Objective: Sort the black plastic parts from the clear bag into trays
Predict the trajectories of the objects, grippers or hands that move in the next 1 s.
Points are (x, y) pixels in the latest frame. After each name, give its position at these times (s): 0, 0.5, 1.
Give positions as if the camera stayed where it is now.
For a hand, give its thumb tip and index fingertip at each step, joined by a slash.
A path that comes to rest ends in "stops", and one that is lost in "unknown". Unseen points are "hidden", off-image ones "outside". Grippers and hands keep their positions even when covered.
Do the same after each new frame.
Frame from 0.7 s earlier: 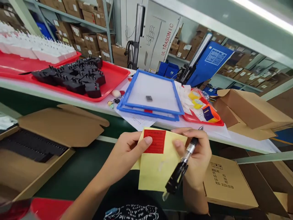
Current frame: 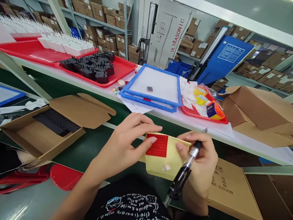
yellow backing sheet: (164, 157) (187, 181) (183, 166)
black and silver pen: (186, 168) (197, 180) (179, 147)
red label sticker: (157, 145) (175, 165) (171, 156)
left hand: (154, 136)/(161, 129) (171, 155)/(177, 157) (163, 153)/(168, 157)
right hand: (178, 144)/(185, 141) (187, 157)/(189, 155) (177, 139)/(177, 135)

